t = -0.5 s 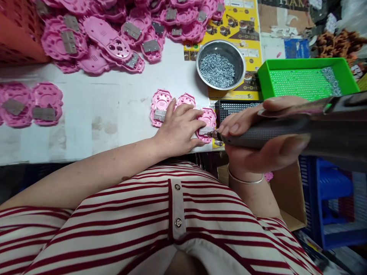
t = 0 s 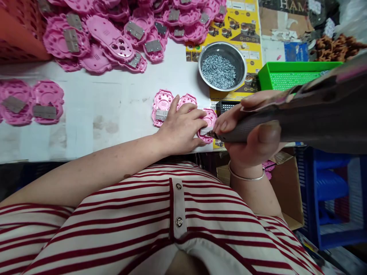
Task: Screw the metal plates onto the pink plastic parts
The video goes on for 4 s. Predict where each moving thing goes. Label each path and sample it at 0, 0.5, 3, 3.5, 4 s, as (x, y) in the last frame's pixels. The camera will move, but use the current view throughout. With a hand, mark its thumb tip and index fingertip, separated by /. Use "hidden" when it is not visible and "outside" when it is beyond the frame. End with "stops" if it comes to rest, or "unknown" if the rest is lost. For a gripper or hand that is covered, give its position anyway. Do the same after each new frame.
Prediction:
grey electric screwdriver: (298, 116) (318, 127) hidden hidden (321, 138)
left hand: (206, 138)/(207, 129) (207, 139)/(206, 129) (206, 140)/(207, 129) (207, 141)/(207, 129) (159, 35)/outside
right hand: (258, 123)/(231, 98) (313, 135)/(284, 98) unknown

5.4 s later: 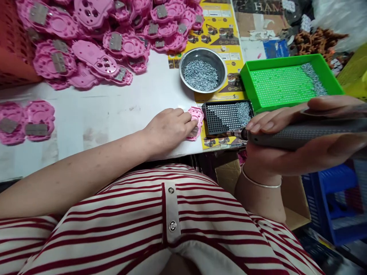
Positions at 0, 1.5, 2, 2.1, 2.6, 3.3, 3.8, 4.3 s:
grey electric screwdriver: (310, 131) (305, 127) (292, 115) (287, 112) (278, 103) (274, 101) (278, 105) (295, 119)
left hand: (190, 128)/(193, 122) (193, 130)/(192, 125) (194, 129)/(196, 126) (195, 129)/(196, 126) (195, 130)/(195, 128) (195, 130)/(196, 128) (196, 131)/(197, 125) (201, 134)/(203, 132)
right hand: (336, 125)/(313, 106) (343, 122)/(332, 97) (292, 115)/(275, 92) (276, 112)/(255, 89) (266, 100)/(244, 84) (258, 99)/(242, 84) (265, 110)/(249, 82) (314, 100)/(278, 67)

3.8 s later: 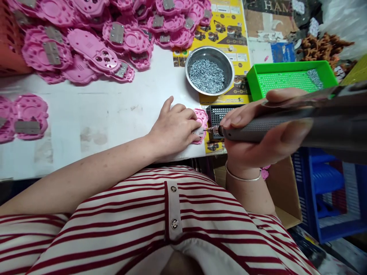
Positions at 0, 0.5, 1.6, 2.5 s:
grey electric screwdriver: (298, 122) (315, 138) (293, 116) (291, 111)
left hand: (199, 133)/(199, 128) (204, 137)/(206, 135) (197, 130)/(200, 128) (200, 130)/(201, 128)
right hand: (283, 126)/(266, 93) (342, 123)/(300, 80) (280, 107)/(265, 88) (276, 109)/(257, 85)

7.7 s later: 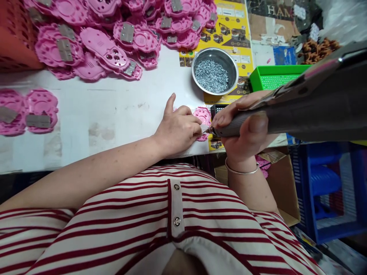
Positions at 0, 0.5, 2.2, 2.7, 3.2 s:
grey electric screwdriver: (295, 108) (301, 124) (292, 114) (302, 125) (299, 123)
left hand: (200, 129)/(201, 137) (202, 131)/(202, 135) (204, 136)/(212, 112) (206, 136)/(205, 136) (201, 139)/(200, 125)
right hand: (242, 115)/(230, 102) (297, 126)/(264, 99) (252, 114)/(229, 104) (332, 113)/(295, 89) (310, 110)/(289, 96)

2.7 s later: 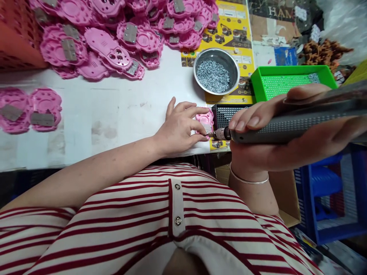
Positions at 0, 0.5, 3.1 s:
grey electric screwdriver: (301, 124) (299, 121) (335, 123)
left hand: (207, 136)/(206, 136) (201, 139)/(201, 125) (199, 135)/(199, 134)
right hand: (330, 112)/(295, 89) (309, 110)/(289, 95) (350, 166)/(335, 77)

